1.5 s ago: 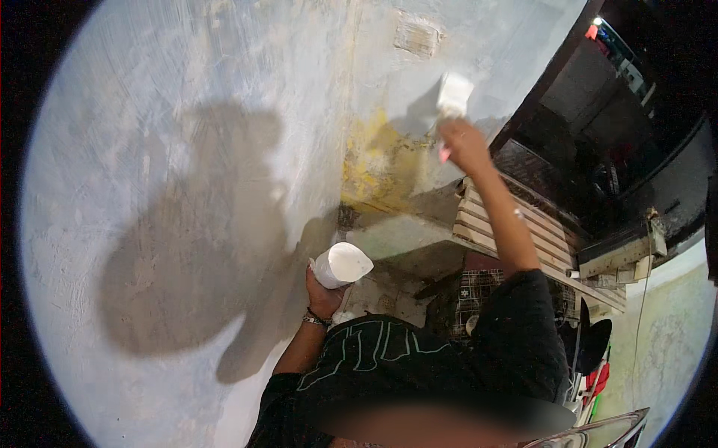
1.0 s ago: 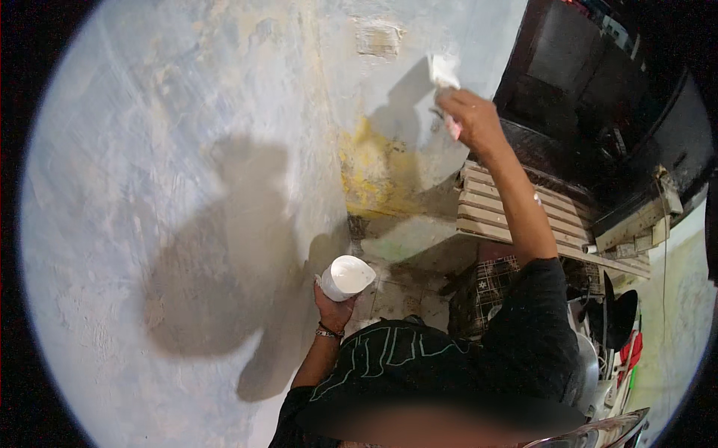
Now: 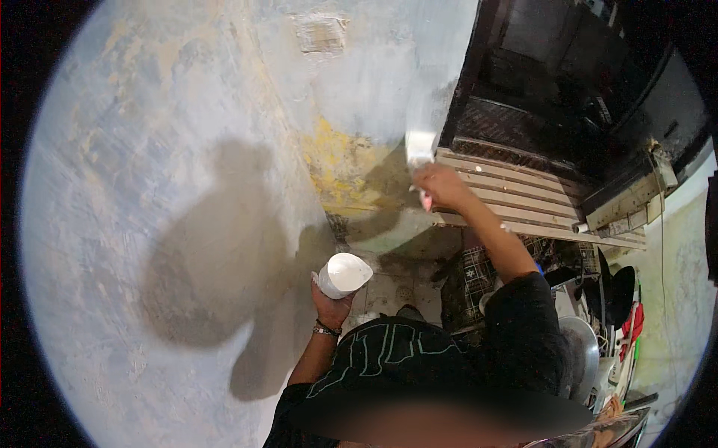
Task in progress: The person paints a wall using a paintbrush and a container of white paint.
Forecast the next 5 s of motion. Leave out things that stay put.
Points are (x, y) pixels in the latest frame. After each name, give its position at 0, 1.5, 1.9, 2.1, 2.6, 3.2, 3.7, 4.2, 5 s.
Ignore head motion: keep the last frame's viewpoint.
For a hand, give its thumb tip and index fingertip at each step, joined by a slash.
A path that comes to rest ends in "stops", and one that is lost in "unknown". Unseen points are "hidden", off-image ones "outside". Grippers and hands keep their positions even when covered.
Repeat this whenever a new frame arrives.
wide paintbrush with pink handle tip: (421, 160) (452, 121) (470, 110) (491, 103) (479, 122) (474, 137) (473, 87) (447, 157) (447, 34)
white plastic paint cup: (343, 276) (354, 264) (355, 259) stops
left hand: (310, 272)/(338, 260) (319, 260)/(346, 249) (320, 253)/(349, 243) (324, 252)/(352, 243) (323, 252)/(351, 242) stops
right hand: (422, 183)/(415, 181) (471, 137)/(467, 138) (503, 120)/(493, 127) (521, 115)/(509, 119) (509, 138)/(499, 139) (487, 140)/(482, 143) (469, 80)/(468, 83) (446, 157)/(447, 161) (449, 35)/(448, 34)

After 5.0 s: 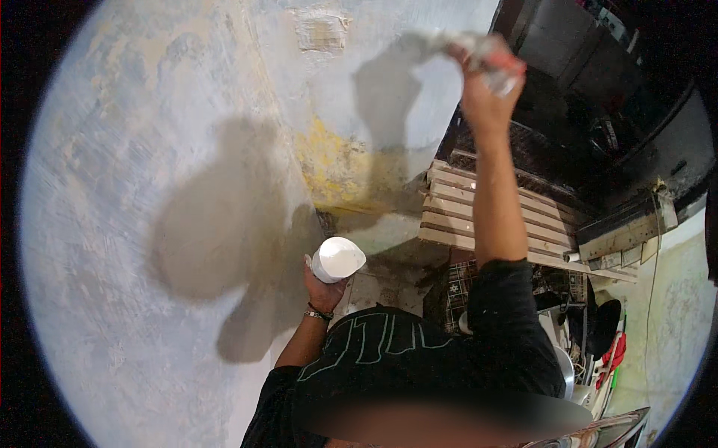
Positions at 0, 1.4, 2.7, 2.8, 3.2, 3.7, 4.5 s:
wide paintbrush with pink handle tip: (454, 46) (319, 180) (281, 57) (304, 128) (330, 220) (329, 207) (325, 209)
white plastic paint cup: (337, 260) (293, 292) (296, 286) (296, 289) (292, 301) stops
left hand: (303, 255)/(333, 243) (262, 295)/(285, 277) (262, 287)/(288, 270) (262, 289)/(288, 272) (259, 302)/(285, 285) stops
right hand: (456, 47)/(455, 45) (336, 205)/(336, 181) (297, 92)/(296, 62) (319, 157)/(315, 132) (328, 234)/(326, 232) (329, 216)/(335, 213) (326, 218)/(331, 217)

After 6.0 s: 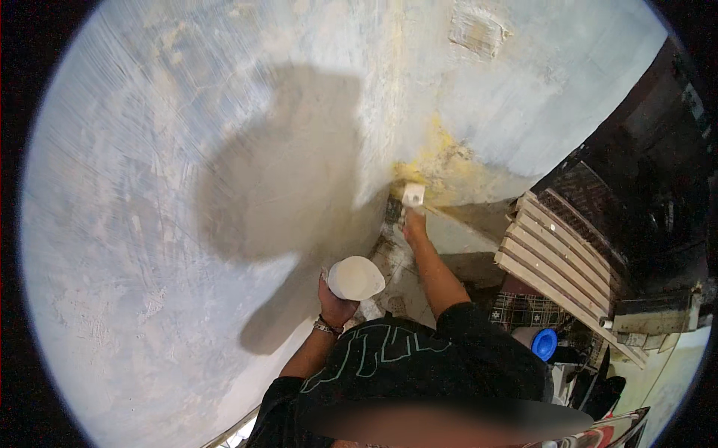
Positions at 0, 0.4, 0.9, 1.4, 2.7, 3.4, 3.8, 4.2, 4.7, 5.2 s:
wide paintbrush with pink handle tip: (413, 200) (441, 122) (440, 192) (430, 226) (467, 218) (452, 227) (439, 228) (445, 204) (434, 201) (446, 151)
white plastic paint cup: (355, 278) (355, 281) (370, 245) (392, 225) (417, 228) (411, 227) (406, 229) (385, 262) (368, 277) (367, 277)
left hand: (319, 267)/(350, 258) (321, 269)/(352, 262) (332, 238)/(360, 229) (364, 209)/(398, 206) (390, 204)/(418, 209) (383, 206)/(412, 209) (378, 208)/(408, 210) (359, 240)/(387, 244) (340, 259)/(367, 259) (339, 259)/(366, 259)
right hand: (405, 201)/(403, 200) (430, 139)/(425, 140) (442, 218)/(442, 217) (462, 230)/(457, 222) (502, 230)/(495, 211) (468, 249)/(469, 245) (448, 253)/(446, 252) (448, 213)/(435, 218) (432, 206)/(426, 210) (437, 168)/(430, 169)

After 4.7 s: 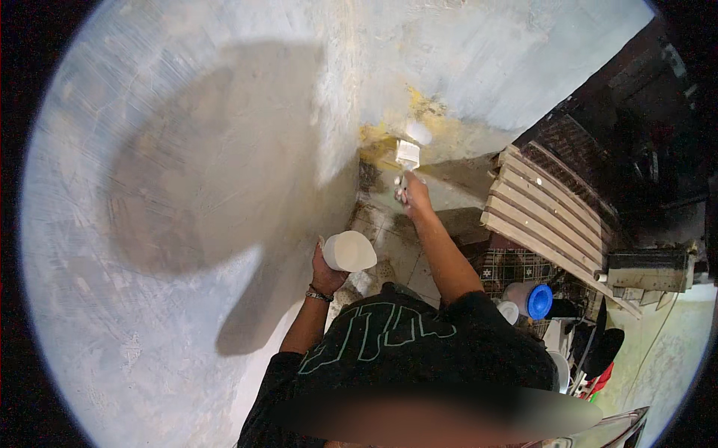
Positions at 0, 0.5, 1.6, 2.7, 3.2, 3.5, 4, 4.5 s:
wide paintbrush with pink handle tip: (407, 162) (414, 109) (453, 119) (389, 138) (382, 158) (370, 138) (374, 167) (397, 165)
white plastic paint cup: (349, 252) (348, 252) (348, 259) (337, 272) (332, 281) (333, 285) stops
left hand: (316, 238)/(345, 233) (316, 238)/(344, 233) (317, 242)/(345, 240) (306, 261)/(331, 255) (301, 270)/(326, 263) (302, 273)/(327, 268) stops
right hand: (406, 168)/(400, 173) (406, 129)/(398, 131) (445, 140)/(434, 142) (380, 154)/(376, 155) (377, 165)/(373, 167) (364, 156)/(360, 157) (370, 177)/(373, 178) (388, 174)/(385, 176)

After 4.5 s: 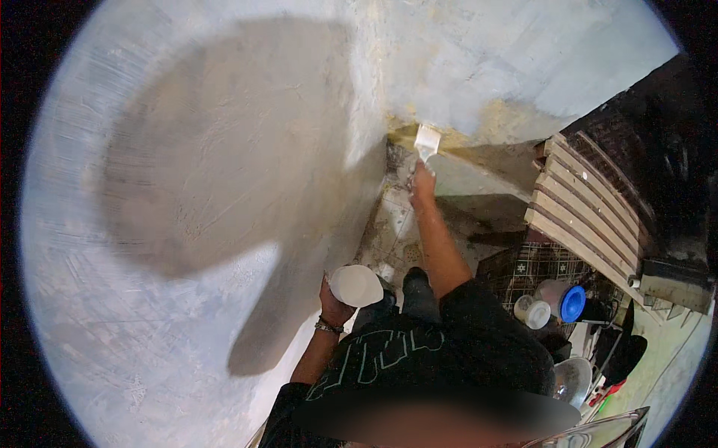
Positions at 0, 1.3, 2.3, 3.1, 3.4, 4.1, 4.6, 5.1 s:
wide paintbrush with pink handle tip: (426, 148) (392, 141) (385, 127) (407, 70) (401, 117) (404, 100) (418, 112) (420, 110)
white plastic paint cup: (355, 286) (353, 286) (356, 277) (362, 272) (362, 274) (358, 271) (361, 265) (364, 266)
left hand: (324, 271)/(352, 265) (324, 275)/(349, 267) (325, 263)/(353, 255) (330, 256)/(359, 249) (328, 260)/(356, 251) (325, 258)/(355, 250) (325, 249)/(358, 241) (330, 251)/(363, 243)
right hand: (417, 158)/(413, 160) (387, 146)/(389, 150) (389, 143)/(385, 146) (393, 101)/(396, 97) (392, 133)/(399, 127) (393, 122)/(396, 115) (411, 132)/(403, 135) (407, 126)/(413, 121)

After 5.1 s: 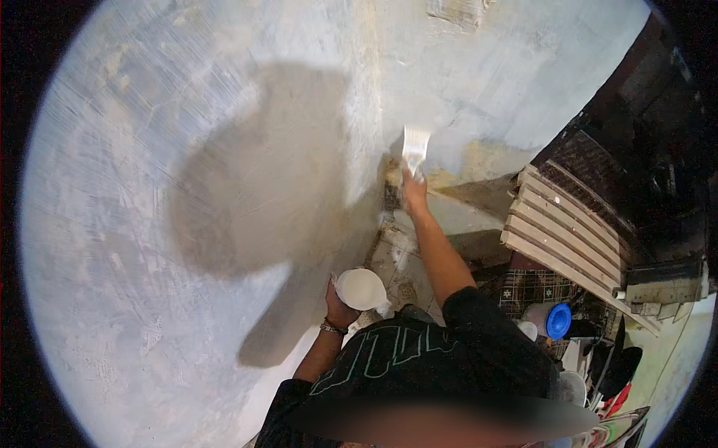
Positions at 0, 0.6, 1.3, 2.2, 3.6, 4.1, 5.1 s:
wide paintbrush with pink handle tip: (414, 153) (410, 151) (390, 189) (390, 190) (414, 181) (389, 201) (410, 204)
white plastic paint cup: (360, 289) (361, 295) (353, 308) (353, 312) (359, 303) (356, 306) (362, 300)
left hand: (331, 274)/(360, 268) (331, 279)/(357, 274) (326, 294)/(353, 289) (324, 297)/(351, 291) (331, 284)/(362, 282) (329, 289)/(358, 286) (335, 282)/(365, 281)
right hand: (402, 167)/(408, 164) (405, 164)/(407, 165) (388, 194)/(381, 203) (385, 197)/(381, 203) (407, 195)/(402, 198) (389, 209)/(396, 206) (413, 213)/(417, 216)

